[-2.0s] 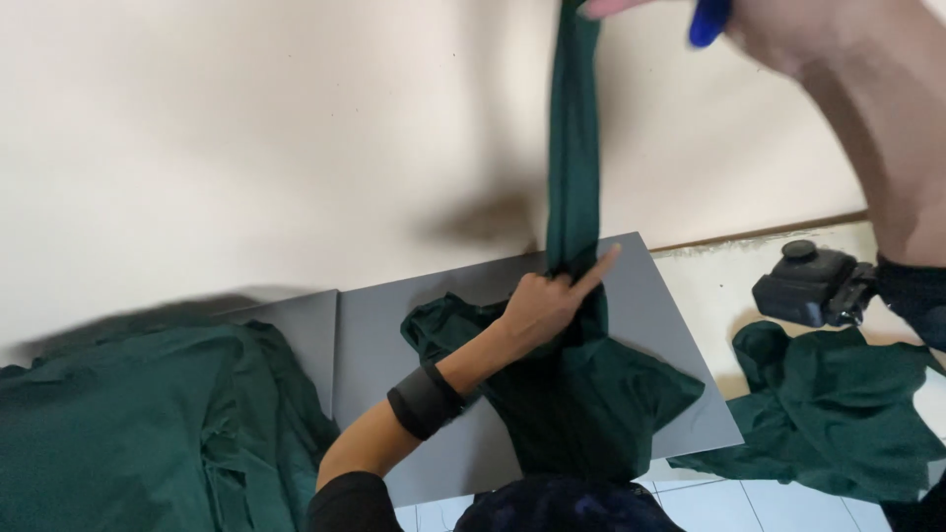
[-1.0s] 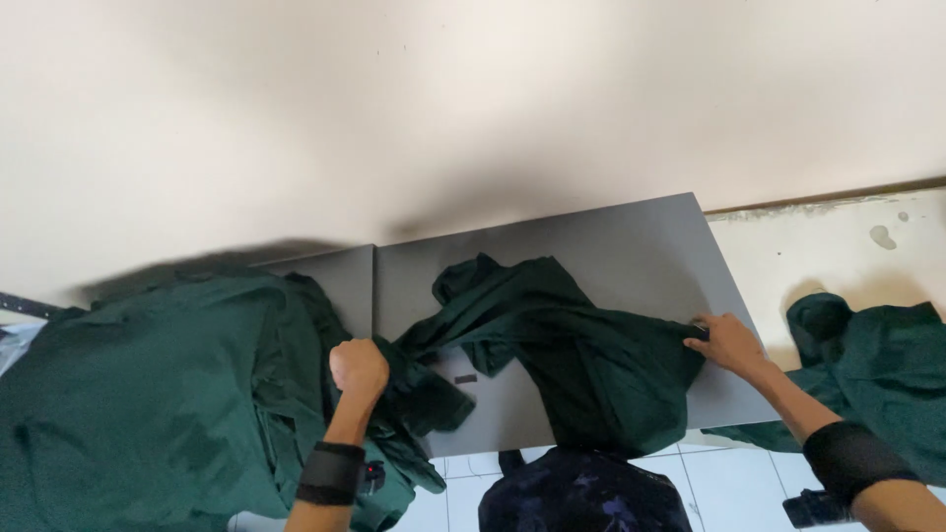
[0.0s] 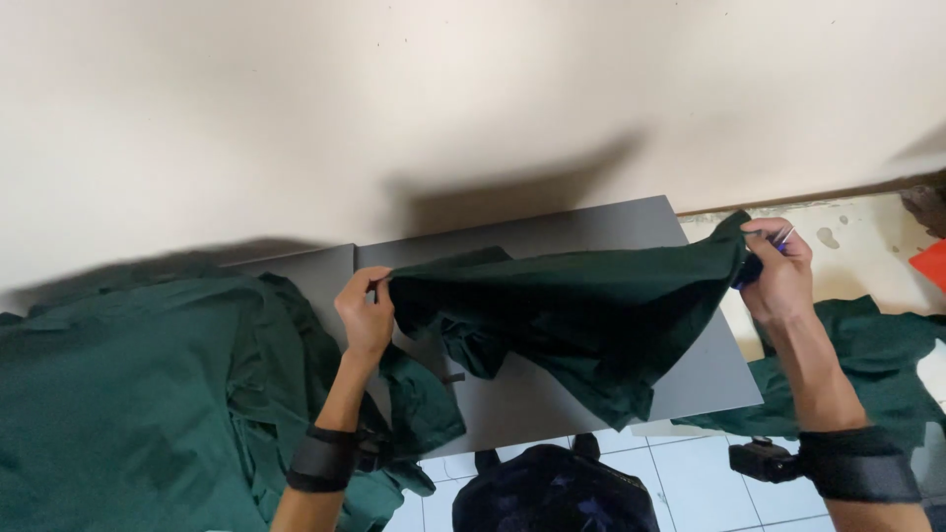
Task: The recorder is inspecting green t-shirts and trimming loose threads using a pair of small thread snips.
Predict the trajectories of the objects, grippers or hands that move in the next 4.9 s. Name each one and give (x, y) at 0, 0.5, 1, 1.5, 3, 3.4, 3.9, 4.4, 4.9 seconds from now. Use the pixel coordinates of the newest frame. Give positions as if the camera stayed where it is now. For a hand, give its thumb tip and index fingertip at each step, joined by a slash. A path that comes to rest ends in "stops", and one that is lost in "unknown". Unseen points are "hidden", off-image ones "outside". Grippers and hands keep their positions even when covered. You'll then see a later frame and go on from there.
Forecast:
dark green t-shirt: (554, 318) (523, 331) (516, 331) (529, 354) (480, 346) (479, 352) (474, 353) (478, 361) (478, 362)
blue thread snips: (760, 259) (705, 314) (670, 315) (664, 287) hidden (622, 352) (620, 340) (625, 346) (615, 324)
left hand: (384, 275)/(385, 271) (402, 339)/(404, 333) (511, 365)/(503, 340) (566, 330)/(570, 285) (551, 389)/(552, 384) (558, 417)/(563, 413) (585, 363)/(585, 344) (581, 359)/(578, 348) (583, 346)/(581, 343)
right hand: (747, 236)/(748, 232) (702, 289)/(702, 294) (659, 299)/(660, 290) (646, 275)/(651, 268) (637, 415)/(631, 390) (594, 370)/(590, 351) (586, 344)/(580, 335) (598, 329)/(596, 336) (583, 332)/(578, 322)

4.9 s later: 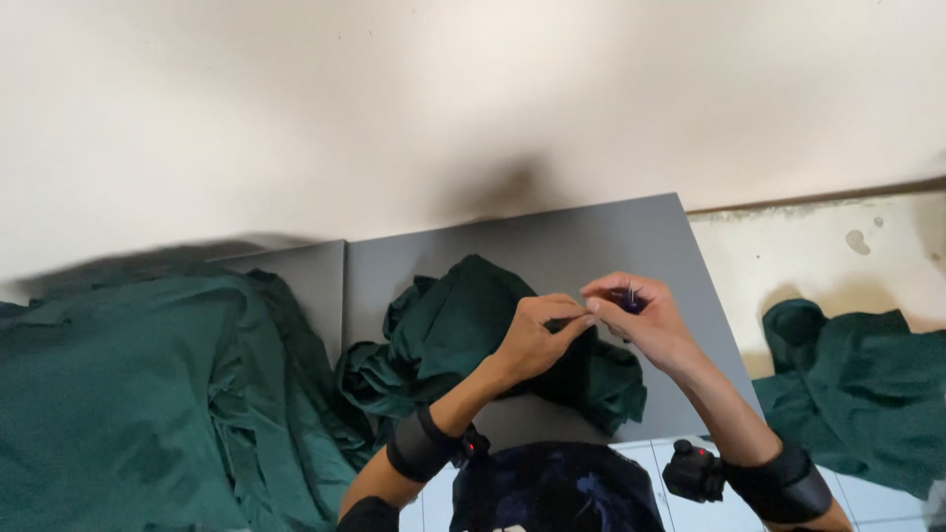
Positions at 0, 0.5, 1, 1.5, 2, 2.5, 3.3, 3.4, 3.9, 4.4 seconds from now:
dark green t-shirt: (480, 332) (486, 336) (503, 350) (507, 346) (500, 343) (492, 338) (472, 315) (470, 312) (470, 303) (481, 298)
blue thread snips: (628, 299) (608, 300) (595, 313) (590, 311) (588, 312) (600, 327) (537, 378) (534, 381) (569, 296) (568, 297)
left hand: (592, 321)/(590, 317) (565, 287)/(574, 286) (577, 294)/(589, 293) (582, 292)/(589, 294) (581, 290)/(588, 295) (578, 292)/(585, 292) (509, 393)/(507, 358) (514, 368)/(517, 344) (472, 310)/(489, 317) (498, 319)/(505, 330)
right hand: (593, 305)/(588, 294) (598, 310)/(581, 285) (589, 313)/(576, 311) (588, 312)/(586, 336) (587, 312)/(585, 338) (570, 344)/(570, 325) (534, 394)/(506, 334) (524, 397)/(498, 338) (540, 318)/(534, 286) (547, 308)/(543, 306)

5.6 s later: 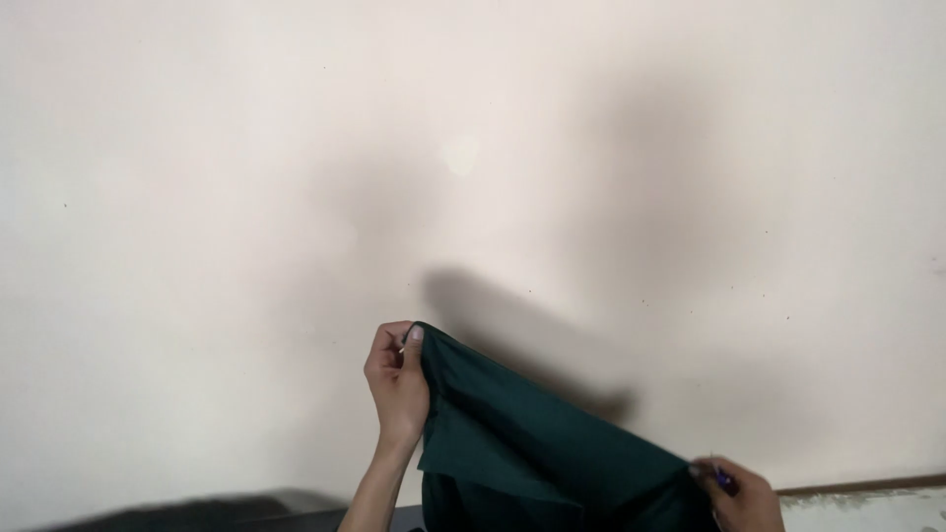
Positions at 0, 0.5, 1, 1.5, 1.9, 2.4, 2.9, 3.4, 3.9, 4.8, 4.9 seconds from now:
dark green t-shirt: (532, 458) (575, 462) (567, 464) (513, 447) (536, 479) outside (553, 530) outside (557, 527) outside outside
blue thread snips: (723, 479) (692, 359) (620, 350) (694, 298) (694, 353) (623, 363) (661, 366) (656, 375) (661, 380) (636, 399) (624, 399)
left hand: (413, 324)/(422, 330) (450, 377)/(415, 346) (489, 335)/(492, 337) (394, 282)/(397, 279) (428, 321)/(424, 310) (614, 431)/(565, 353) (533, 391)/(546, 380) (557, 414)/(564, 406) (540, 439)/(554, 393) (518, 377)/(517, 388) (524, 384)/(521, 385)
right hand: (702, 471)/(695, 457) (652, 345)/(646, 351) (583, 384)/(571, 361) (645, 316)/(679, 347) (639, 331)/(608, 304) (598, 315)/(580, 313) (648, 329)/(618, 317) (651, 349)/(630, 329) (667, 360)/(651, 331) (620, 356)/(611, 360) (620, 370)/(599, 363)

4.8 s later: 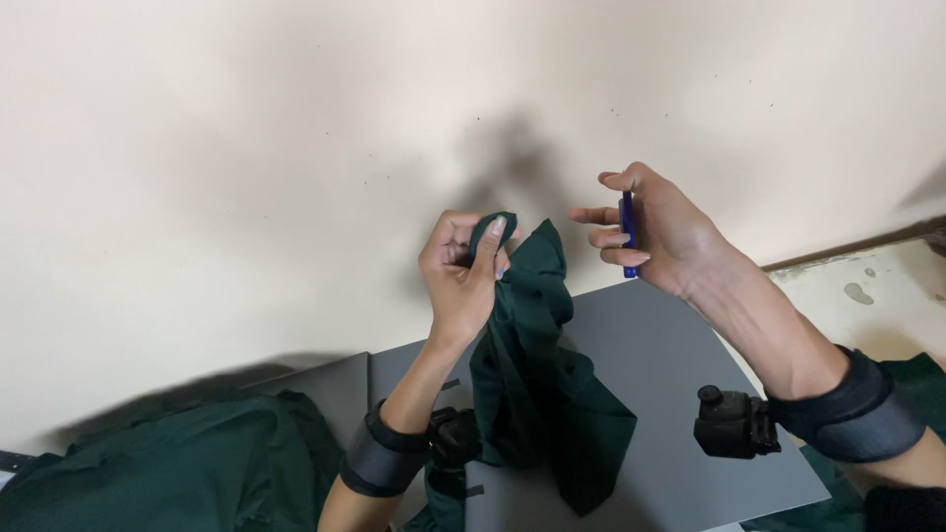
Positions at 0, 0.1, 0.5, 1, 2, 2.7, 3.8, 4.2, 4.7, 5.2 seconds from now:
dark green t-shirt: (544, 377) (544, 379) (542, 383) (547, 391) (538, 399) (544, 401) (535, 434) (528, 423) (530, 436) (532, 438)
blue thread snips: (628, 229) (616, 231) (600, 227) (587, 275) (620, 252) (641, 306) (604, 330) (605, 321) (602, 327) (635, 355)
left hand: (493, 221)/(493, 233) (501, 228)/(497, 230) (518, 242)/(515, 216) (532, 248)/(532, 245) (543, 278)/(543, 273) (552, 281)/(564, 283) (548, 295)/(540, 283) (560, 296)/(550, 283) (570, 311)/(562, 296) (583, 326)/(571, 316)
right hand: (612, 182)/(600, 189) (613, 199)/(587, 193) (599, 215)/(570, 225) (596, 274)/(570, 282) (605, 263)/(599, 260) (576, 288)/(572, 277) (610, 289)/(622, 349) (610, 289)/(626, 344) (611, 294)/(623, 357) (648, 327)/(659, 387)

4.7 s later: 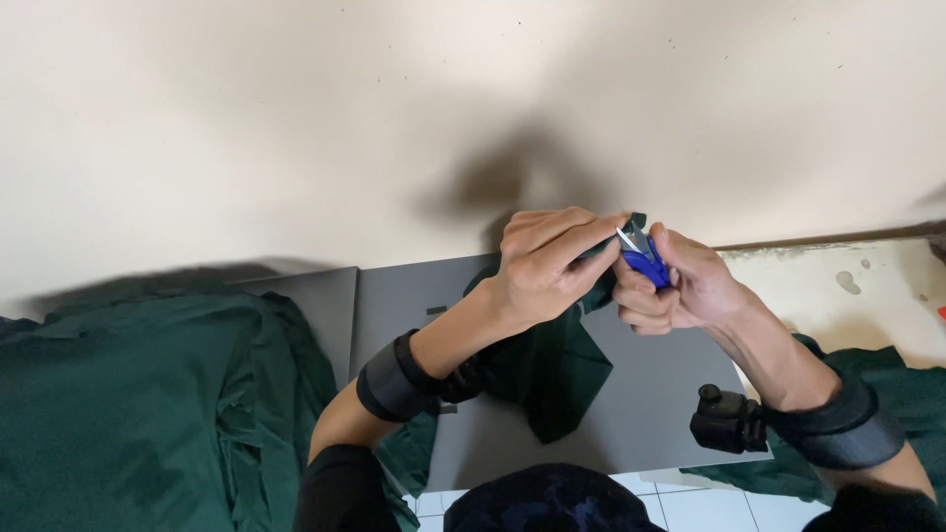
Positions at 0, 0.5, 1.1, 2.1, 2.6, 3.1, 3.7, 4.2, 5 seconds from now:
dark green t-shirt: (547, 362) (552, 367) (518, 312) (554, 382) (633, 237) (648, 296) (607, 310) (607, 314) (597, 339)
blue thread snips: (643, 256) (682, 295) (690, 295) (757, 276) (720, 225) (772, 232) (688, 256) (683, 255) (723, 285)
left hand: (620, 234)/(621, 214) (636, 254)/(629, 241) (617, 273)/(614, 242) (647, 285)/(681, 225) (638, 233)/(635, 207) (656, 240)/(666, 199) (648, 232)/(658, 195) (641, 236)/(654, 193) (640, 244)/(643, 205)
right hand: (665, 221)/(657, 292) (713, 269)/(695, 333) (656, 300)/(682, 265) (698, 263)/(687, 251) (674, 189)/(660, 203) (698, 204)/(686, 210) (669, 254)/(672, 240) (657, 251)/(665, 214) (656, 258)/(676, 226)

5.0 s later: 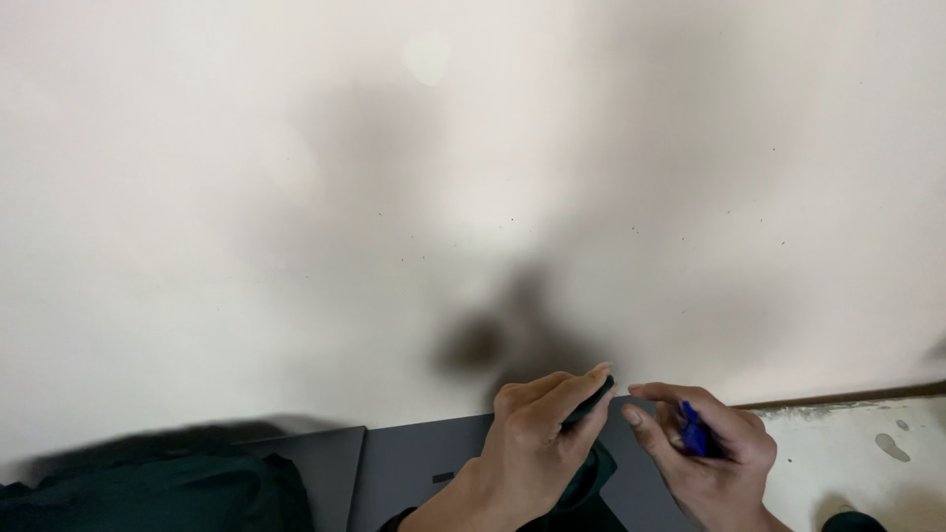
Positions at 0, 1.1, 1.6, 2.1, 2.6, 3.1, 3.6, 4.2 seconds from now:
dark green t-shirt: (588, 488) (596, 496) (587, 509) (583, 516) (581, 511) (577, 510) (560, 526) (545, 494)
blue thread snips: (693, 432) (682, 410) (645, 418) (660, 407) (645, 427) (636, 429) (654, 406) (739, 375)
left hand: (612, 398)/(607, 365) (607, 402)/(609, 368) (601, 399)/(599, 357) (587, 398)/(597, 359) (573, 398)/(598, 366) (577, 390)/(591, 368) (596, 409)/(573, 334) (528, 428)/(528, 402)
right hand: (632, 408)/(643, 380) (669, 410)/(658, 389) (629, 418)/(631, 404) (659, 413)/(640, 405) (639, 422)/(622, 424) (622, 428)/(617, 439) (596, 418)/(643, 422) (653, 351)/(689, 375)

